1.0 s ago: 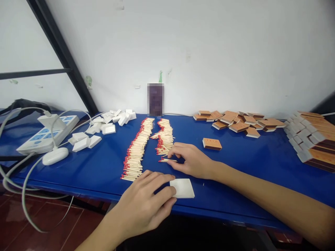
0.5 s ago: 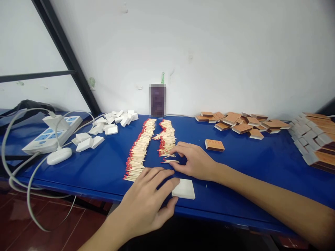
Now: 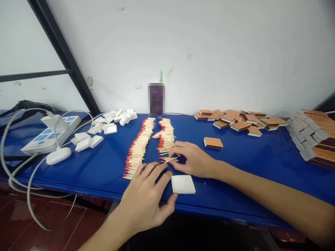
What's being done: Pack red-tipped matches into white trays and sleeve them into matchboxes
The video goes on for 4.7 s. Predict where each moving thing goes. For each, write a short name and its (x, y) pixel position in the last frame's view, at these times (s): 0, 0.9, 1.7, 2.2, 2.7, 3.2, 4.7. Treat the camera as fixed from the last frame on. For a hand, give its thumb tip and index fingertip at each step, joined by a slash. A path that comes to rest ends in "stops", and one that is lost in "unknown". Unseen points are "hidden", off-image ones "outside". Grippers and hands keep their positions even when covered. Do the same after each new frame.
white matchbox tray: (183, 184) (184, 191) (183, 187) (184, 186) (183, 185) (184, 185) (185, 188)
left hand: (173, 192)/(174, 175) (174, 201)/(174, 185) (175, 196)/(172, 182) (175, 194)/(172, 180) (175, 196)/(172, 181) (174, 194)/(172, 180) (176, 197)/(174, 182)
right hand: (171, 160)/(171, 161) (174, 162)/(175, 166) (174, 162)/(175, 164) (175, 160)/(173, 163) (176, 158)/(172, 162) (178, 158)/(173, 162) (183, 158)/(182, 158)

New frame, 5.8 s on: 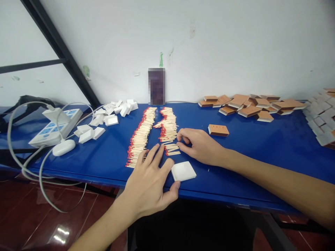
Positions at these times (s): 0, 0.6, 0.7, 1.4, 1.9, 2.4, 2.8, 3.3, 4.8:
white matchbox tray: (183, 171) (183, 169) (183, 169) (183, 169) (182, 169) (182, 169) (182, 169) (182, 168) (186, 182)
left hand: (177, 181)/(171, 167) (177, 180)/(170, 166) (176, 179)/(170, 166) (176, 179)/(170, 165) (176, 179)/(170, 164) (176, 178)/(170, 163) (176, 178)/(170, 164) (176, 178)/(170, 165) (177, 193)/(174, 178)
right hand: (181, 144)/(182, 144) (180, 144)/(173, 146) (179, 144)/(171, 144) (178, 144)/(170, 143) (179, 143)/(169, 142) (180, 139)/(173, 140) (177, 138)/(172, 136) (175, 137)/(170, 138) (179, 155)/(179, 158)

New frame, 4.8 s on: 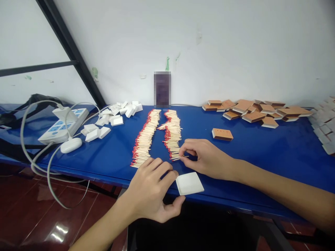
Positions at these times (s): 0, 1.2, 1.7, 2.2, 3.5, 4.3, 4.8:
white matchbox tray: (189, 183) (190, 185) (188, 181) (188, 179) stops
left hand: (181, 194)/(178, 179) (180, 196)/(179, 179) (180, 190)/(180, 173) (180, 189)/(179, 172) (178, 184)/(178, 168) stops
right hand: (183, 157)/(183, 160) (186, 163)/(189, 163) (185, 160)/(184, 164) (183, 159)/(182, 163) stops

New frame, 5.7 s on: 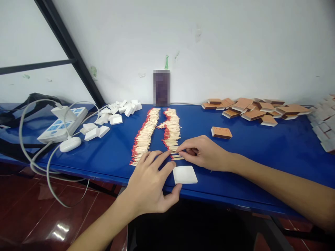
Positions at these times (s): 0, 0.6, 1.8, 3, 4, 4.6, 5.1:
left hand: (177, 183)/(175, 167) (178, 183)/(177, 168) (180, 185)/(181, 163) (179, 183)/(181, 159) (179, 184)/(179, 159) (179, 184)/(179, 157) (179, 184)/(180, 156)

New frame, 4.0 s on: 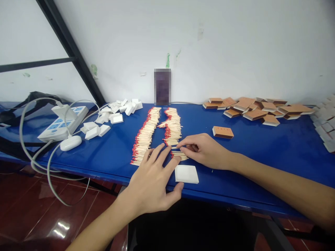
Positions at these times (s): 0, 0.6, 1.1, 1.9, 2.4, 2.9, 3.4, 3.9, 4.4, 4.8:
left hand: (180, 183)/(180, 159) (180, 184)/(180, 156) (180, 184)/(181, 156) (180, 184)/(180, 154) (180, 185)/(180, 155) (180, 184)/(182, 153) stops
right hand: (182, 149)/(178, 152) (181, 147)/(179, 154) (182, 149)/(178, 152) (181, 146)/(177, 151) (182, 147)/(180, 153) (183, 146)/(174, 144) (182, 146)/(174, 144) (182, 147)/(176, 148) (182, 146)/(176, 147) (182, 147)/(180, 152)

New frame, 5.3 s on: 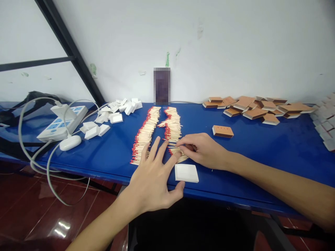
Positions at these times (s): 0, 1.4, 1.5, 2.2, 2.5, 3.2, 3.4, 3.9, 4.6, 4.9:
left hand: (181, 183)/(182, 150) (181, 184)/(182, 151) (181, 183)/(182, 151) (182, 183)/(182, 152) (181, 183)/(182, 153) (182, 182)/(183, 166) (180, 180)/(182, 163) (179, 178)/(180, 161) (165, 108)/(160, 114) (169, 116)/(169, 120)
right hand: (181, 147)/(177, 151) (181, 145)/(178, 150) (181, 145)/(178, 150) (180, 145)/(173, 145) (175, 142)/(173, 145) (178, 147)/(179, 151) (179, 150)/(180, 155) (181, 142)/(179, 146) (178, 142)/(179, 144) (178, 142)/(178, 145)

